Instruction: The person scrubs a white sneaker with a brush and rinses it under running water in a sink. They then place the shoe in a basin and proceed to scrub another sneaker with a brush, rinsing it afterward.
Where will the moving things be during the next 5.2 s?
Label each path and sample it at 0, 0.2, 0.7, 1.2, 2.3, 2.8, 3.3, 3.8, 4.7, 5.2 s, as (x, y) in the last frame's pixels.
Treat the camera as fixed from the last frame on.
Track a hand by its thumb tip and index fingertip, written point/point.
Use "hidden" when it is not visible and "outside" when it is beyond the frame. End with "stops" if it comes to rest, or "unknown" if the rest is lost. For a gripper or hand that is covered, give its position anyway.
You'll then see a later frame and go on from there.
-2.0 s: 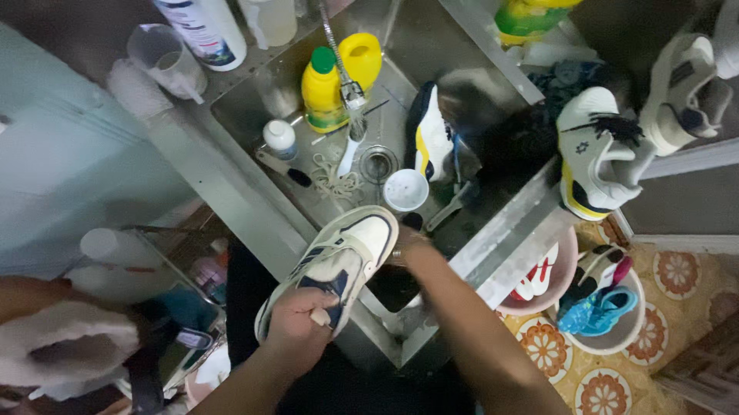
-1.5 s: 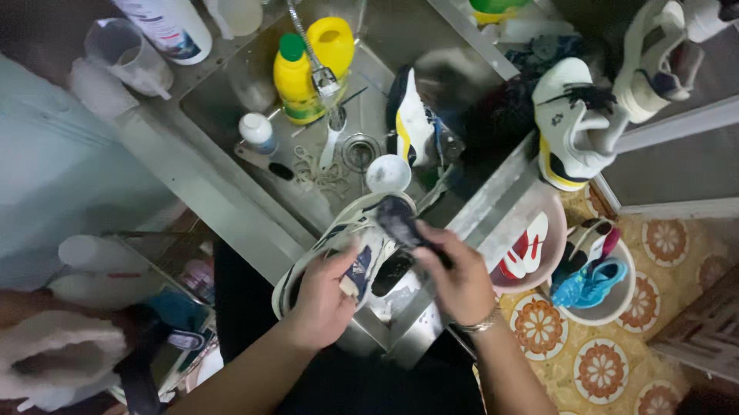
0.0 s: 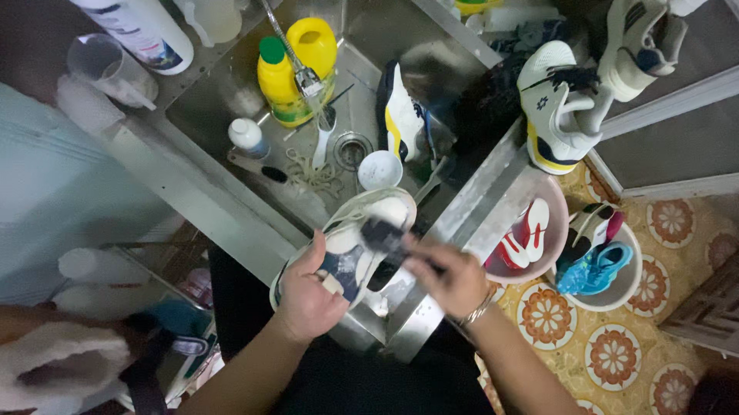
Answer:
white sneaker with navy stripes: (352, 244) (359, 240) (348, 243) (351, 249) (380, 236) (397, 226) (408, 231) (340, 210) (269, 199) (278, 198)
black scrubbing brush: (393, 242) (349, 283) (371, 249) (404, 233) (472, 207) (484, 221) (507, 226) (414, 205) (306, 188) (306, 188)
white scrubbing brush: (431, 184) (431, 184) (431, 184) (431, 184) (431, 184) (431, 184) (431, 184) (431, 184) (443, 176) (447, 172)
left hand: (322, 243)/(363, 241) (316, 232)/(360, 236) (312, 232)/(358, 234) (316, 231)/(363, 230) (376, 218)/(398, 228) (360, 276)/(383, 256) (397, 260)/(400, 222) (329, 239)/(327, 218) (278, 283)/(292, 259) (278, 286)/(293, 255)
right hand: (397, 272)/(399, 255) (388, 289)/(384, 271) (397, 280)/(393, 259) (404, 268)/(405, 250) (478, 228)/(477, 219) (457, 244)/(445, 238) (401, 265)/(429, 204) (398, 233)/(407, 210) (426, 138)/(428, 138) (410, 172)/(416, 176)

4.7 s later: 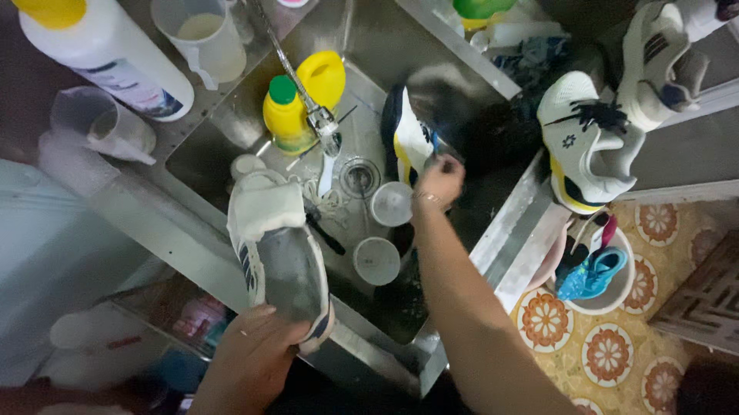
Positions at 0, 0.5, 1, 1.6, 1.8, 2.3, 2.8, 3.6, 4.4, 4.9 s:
white sneaker with navy stripes: (277, 254) (289, 256) (285, 258) (278, 260) (280, 259) (390, 299) (379, 293) (401, 306) (402, 298) (400, 294)
white scrubbing brush: (453, 200) (452, 191) (408, 193) (388, 246) (382, 262) (467, 347) (446, 376) (473, 372) (491, 357) (488, 358)
left hand: (291, 347)/(307, 323) (294, 357)/(310, 323) (331, 343)/(334, 310) (326, 313)/(325, 306) (334, 304)/(332, 298) (407, 299)/(406, 303) (398, 310)/(408, 306) (440, 333)/(421, 293) (430, 327)/(421, 285) (425, 326)/(422, 284)
right hand: (432, 159)/(433, 158) (414, 191)/(419, 195) (415, 212)/(421, 183) (365, 261)/(365, 252) (393, 262)/(396, 250) (447, 329)/(445, 292) (443, 331)/(433, 311) (469, 351)/(464, 337) (476, 339)/(474, 314) (477, 337)/(477, 319)

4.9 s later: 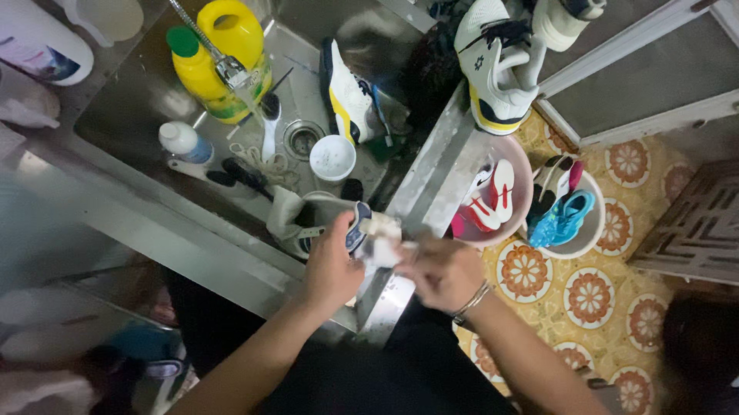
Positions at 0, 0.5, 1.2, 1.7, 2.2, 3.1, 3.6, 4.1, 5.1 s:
white scrubbing brush: (389, 250) (378, 233) (376, 232) (375, 228) (383, 228) (407, 211) (385, 223) (390, 226) (382, 240)
left hand: (361, 254)/(352, 212) (358, 243)/(371, 225) (354, 247)/(367, 228) (358, 244)/(373, 231) (352, 234)/(367, 223) (375, 239)/(384, 228) (369, 238)/(378, 225) (371, 243)/(381, 229) (365, 249)/(380, 228)
right hand: (408, 255)/(408, 238) (389, 243)/(381, 219) (390, 247)/(385, 234) (388, 241)/(384, 223) (389, 241)/(385, 222) (409, 227)/(405, 191) (393, 234)/(386, 206) (397, 242)/(390, 214) (399, 244)/(396, 215)

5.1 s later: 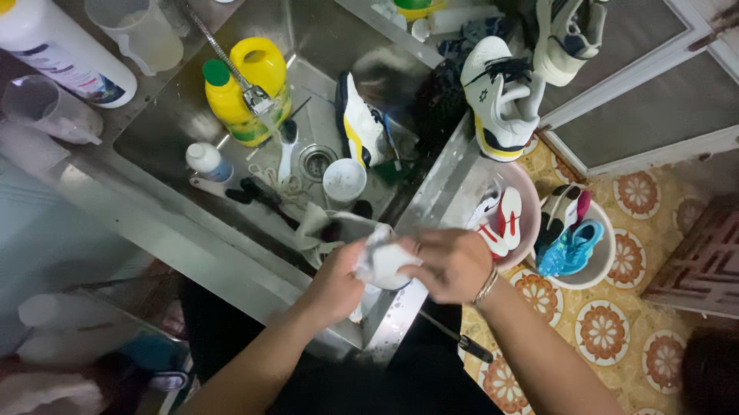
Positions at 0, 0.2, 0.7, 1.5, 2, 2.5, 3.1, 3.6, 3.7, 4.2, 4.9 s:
white sneaker with navy stripes: (356, 242) (352, 243) (354, 247) (353, 225) (375, 211) (334, 223) (261, 118) (246, 143) (253, 153) (342, 193) (340, 197)
white scrubbing brush: (393, 259) (410, 241) (412, 244) (433, 223) (422, 227) (381, 214) (343, 228) (333, 232) (343, 237) hidden hidden
left hand: (376, 268)/(390, 248) (372, 271)/(388, 244) (368, 273)/(389, 243) (365, 304)/(372, 289) (340, 304)/(345, 275) (290, 210)/(328, 202) (285, 163)/(226, 115) (201, 142)/(238, 127) (195, 150)/(247, 129) (304, 182)/(344, 181) (299, 174)/(333, 172)
right hand: (408, 263)/(406, 236) (409, 264)/(406, 239) (410, 269)/(408, 242) (427, 244)/(422, 230) (400, 267)/(405, 223) (382, 249)/(382, 216) (363, 240)/(362, 235) (347, 243)/(346, 237) (359, 234)/(359, 227) (352, 210)/(351, 196) (336, 209)/(337, 199)

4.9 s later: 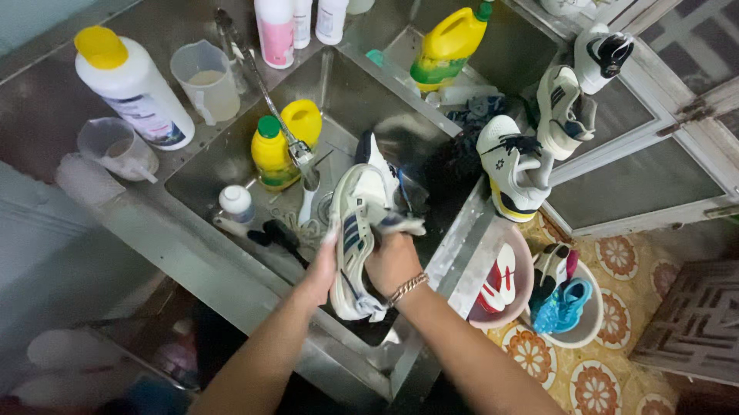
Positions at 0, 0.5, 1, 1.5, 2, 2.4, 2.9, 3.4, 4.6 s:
white sneaker with navy stripes: (360, 240) (345, 224) (345, 230) (361, 240) (347, 229) (372, 248) (367, 247) (354, 228) (339, 231)
white scrubbing brush: hidden (380, 237) hidden hidden hidden hidden (395, 252) (378, 266) (367, 281)
left hand: (326, 216)/(355, 217) (326, 223)/(352, 222) (319, 222)/(346, 221) (328, 225)/(352, 224) (325, 225)/(349, 223) (340, 231)/(360, 229) (343, 236)/(367, 240) (330, 229)/(349, 224) (319, 225)/(340, 224)
right hand: (365, 251)/(365, 242) (372, 261)/(370, 248) (381, 269)/(375, 258) (384, 272)/(379, 258) (379, 273)/(374, 264) (387, 267)/(385, 260) (386, 274)/(387, 267) (385, 272)/(381, 260) (374, 292)/(373, 288)

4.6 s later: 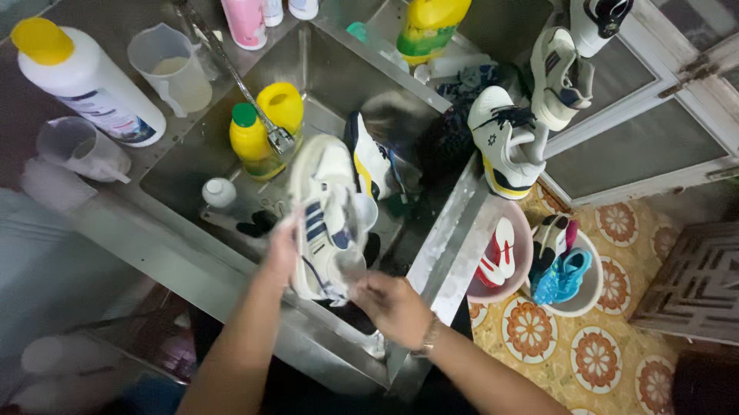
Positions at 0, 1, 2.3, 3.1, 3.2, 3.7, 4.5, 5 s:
white sneaker with navy stripes: (323, 219) (305, 212) (320, 220) (317, 203) (319, 203) (322, 204) (291, 172) (309, 169)
white scrubbing brush: (352, 271) (356, 223) stops
black water spray nozzle: hidden hidden (357, 313) (378, 296) (385, 290) (394, 283) (407, 275) (413, 270)
left hand: (302, 215)/(324, 212) (268, 209)/(294, 200) (303, 199)/(312, 201) (303, 189)/(321, 191) (304, 189)/(321, 191) (302, 188)/(322, 186) (293, 184)/(277, 159) (308, 197)/(280, 159)
right hand: (361, 281)/(360, 277) (496, 317)/(509, 317) (360, 333)/(358, 319) (387, 315)/(382, 309) (390, 310)/(383, 307) (402, 295)/(392, 300) (417, 286)/(403, 295) (421, 280)/(406, 289)

